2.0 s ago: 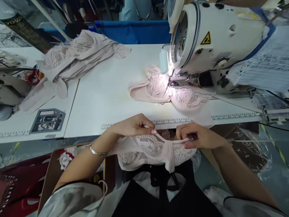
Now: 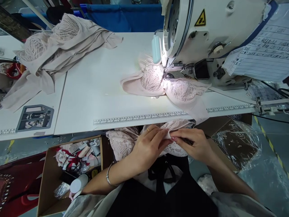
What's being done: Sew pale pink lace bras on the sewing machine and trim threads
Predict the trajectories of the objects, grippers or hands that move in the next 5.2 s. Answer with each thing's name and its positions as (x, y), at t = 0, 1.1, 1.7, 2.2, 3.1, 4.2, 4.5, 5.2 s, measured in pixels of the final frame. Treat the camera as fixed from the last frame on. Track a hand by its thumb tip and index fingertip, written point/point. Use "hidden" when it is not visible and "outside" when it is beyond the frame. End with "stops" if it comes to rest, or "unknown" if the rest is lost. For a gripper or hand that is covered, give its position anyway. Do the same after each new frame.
pale pink lace bra: (171, 137) (161, 140) (168, 141) (173, 145) (176, 144) (174, 145) (175, 144) (197, 159)
black and orange thread snips: (187, 141) (208, 132) (229, 131) (197, 135) (208, 131) (200, 129) (201, 129) (266, 176)
left hand: (172, 138)/(172, 132) (150, 128)/(150, 128) (153, 132)/(151, 132) (182, 138)/(176, 144) (181, 134)/(170, 141) (187, 131)/(186, 133) (186, 130)/(184, 133) (184, 136)/(196, 122)
right hand: (172, 136)/(167, 139) (192, 129)/(197, 134) (207, 134)/(210, 138) (179, 140)/(183, 133) (190, 130)/(199, 133) (185, 129)/(184, 125) (183, 128)/(187, 125) outside/(232, 175)

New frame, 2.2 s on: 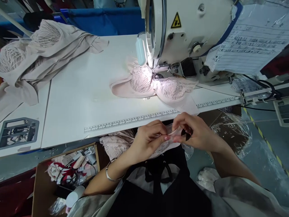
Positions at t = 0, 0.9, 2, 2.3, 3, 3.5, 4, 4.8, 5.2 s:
pale pink lace bra: (166, 143) (170, 142) (170, 144) (170, 143) (193, 155) (128, 146) (141, 142) (136, 132) (136, 132)
black and orange thread snips: (186, 132) (196, 127) (189, 125) (190, 125) (247, 163) (169, 134) (188, 93) (172, 80) (169, 87)
left hand: (172, 136)/(168, 142) (171, 133)/(161, 141) (177, 128)/(177, 131) (176, 128)/(176, 131) (176, 134)/(186, 119) (124, 149)/(119, 159) (148, 125)/(149, 126) (148, 89)/(150, 95) (145, 88)/(153, 87)
right hand: (170, 138)/(174, 131) (180, 127)/(188, 130) (175, 127)/(175, 123) (173, 126)/(178, 123) (255, 208)/(220, 166) (164, 139)/(170, 140) (189, 90)/(178, 86) (170, 79)/(166, 78) (170, 84)/(158, 83)

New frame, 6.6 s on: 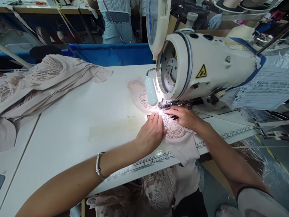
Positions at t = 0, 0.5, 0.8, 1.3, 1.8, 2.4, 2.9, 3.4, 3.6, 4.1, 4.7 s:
pale pink lace bra: (165, 119) (162, 122) (158, 124) (158, 128) (150, 125) (143, 119) (142, 117) (140, 114) (140, 112) (140, 111) (135, 106)
black and orange thread snips: (174, 118) (173, 120) (172, 121) (176, 122) (174, 123) (175, 124) (175, 125) (176, 125) (176, 125) (178, 126) (176, 122)
left hand: (166, 128)/(162, 117) (155, 120)/(162, 114) (150, 114)/(158, 113) (162, 124)/(163, 125) (157, 116)/(158, 118) (156, 117)/(159, 119) (156, 116)/(157, 117) (159, 123)/(158, 118) (160, 121)/(159, 119) (157, 123)/(162, 122) (153, 115)/(160, 115)
right hand: (176, 115)/(164, 113) (177, 117)/(162, 113) (176, 117)/(162, 114) (174, 116)/(168, 120) (173, 114)/(162, 117) (172, 116)/(161, 117) (172, 116)/(161, 117) (171, 117)/(163, 119) (169, 117)/(164, 120) (170, 119)/(168, 124) (177, 117)/(165, 118)

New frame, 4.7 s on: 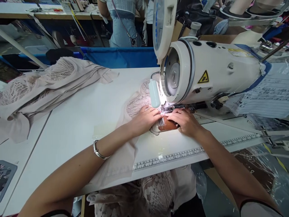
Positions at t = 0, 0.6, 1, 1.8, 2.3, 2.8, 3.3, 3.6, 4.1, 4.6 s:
pale pink lace bra: (138, 107) (139, 100) (136, 101) stops
pale pink lace bra: (43, 83) (43, 83) (27, 91) (82, 198) (161, 167) (155, 165) (153, 164) (149, 156) (148, 165) (148, 166)
black and orange thread snips: (178, 125) (179, 128) (181, 138) (193, 174) (172, 163) (174, 148) (166, 153) (159, 153) (155, 164) (166, 164)
left hand: (155, 117)/(162, 118) (134, 103)/(132, 94) (40, 87)/(42, 87) (88, 160)/(96, 155) (160, 177)/(157, 177) (153, 171)/(159, 174) (156, 163)/(147, 175) (155, 167)/(159, 169) (134, 139)/(138, 150) (135, 142)/(139, 143)
right hand: (179, 120)/(167, 120) (181, 122)/(169, 126) (183, 135)/(169, 135) (160, 176)/(157, 204) (160, 158)/(161, 165) (160, 147)/(167, 146) (153, 154)/(157, 159) (152, 150)/(157, 154) (145, 164)/(152, 170) (154, 160)/(163, 168)

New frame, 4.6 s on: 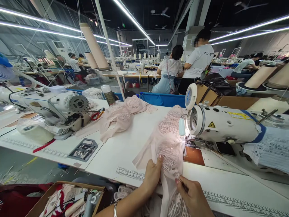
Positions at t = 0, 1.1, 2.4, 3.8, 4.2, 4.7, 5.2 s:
pale pink lace bra: (171, 175) (198, 178) (194, 181) (194, 179) (192, 174) (189, 173) (190, 168)
black and orange thread snips: (184, 186) (199, 154) (191, 154) (193, 156) (189, 153) (200, 173) (197, 163)
left hand: (165, 153)/(165, 159) (189, 175)/(195, 163) (189, 164)/(186, 152) (187, 160)/(189, 155) (179, 150)/(185, 155) (188, 161)/(186, 158) (188, 161)/(188, 159)
right hand: (175, 176)/(181, 192) (200, 155)/(198, 158) (191, 151)/(189, 151) (194, 153)/(188, 149) (191, 149)/(186, 149) (195, 164)/(201, 174) (202, 163)/(188, 148)

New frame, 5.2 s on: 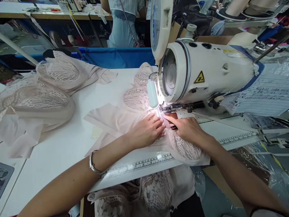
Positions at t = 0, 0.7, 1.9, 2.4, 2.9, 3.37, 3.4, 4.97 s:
pale pink lace bra: (135, 98) (135, 98) (135, 98) (135, 98) (135, 98) (135, 88) (135, 88) hidden
pale pink lace bra: (168, 136) (166, 132) (168, 129) (167, 128) (165, 124) (164, 119) (164, 119) (161, 112)
black and orange thread snips: (174, 128) (173, 125) (176, 125) (178, 127) (175, 121) (184, 122) (182, 125) hidden
left hand: (165, 132)/(165, 128) (165, 132)/(163, 122) (165, 129)/(161, 122) (165, 128)/(164, 122) (162, 125)/(160, 120) (125, 82)/(121, 79) (124, 80)/(120, 78) unknown
right hand: (178, 126)/(164, 115) (177, 122)/(162, 116) (180, 122)/(164, 116) (180, 120)/(166, 120) (175, 117)/(164, 115) (182, 120)/(176, 116) (181, 123)/(174, 119) unknown

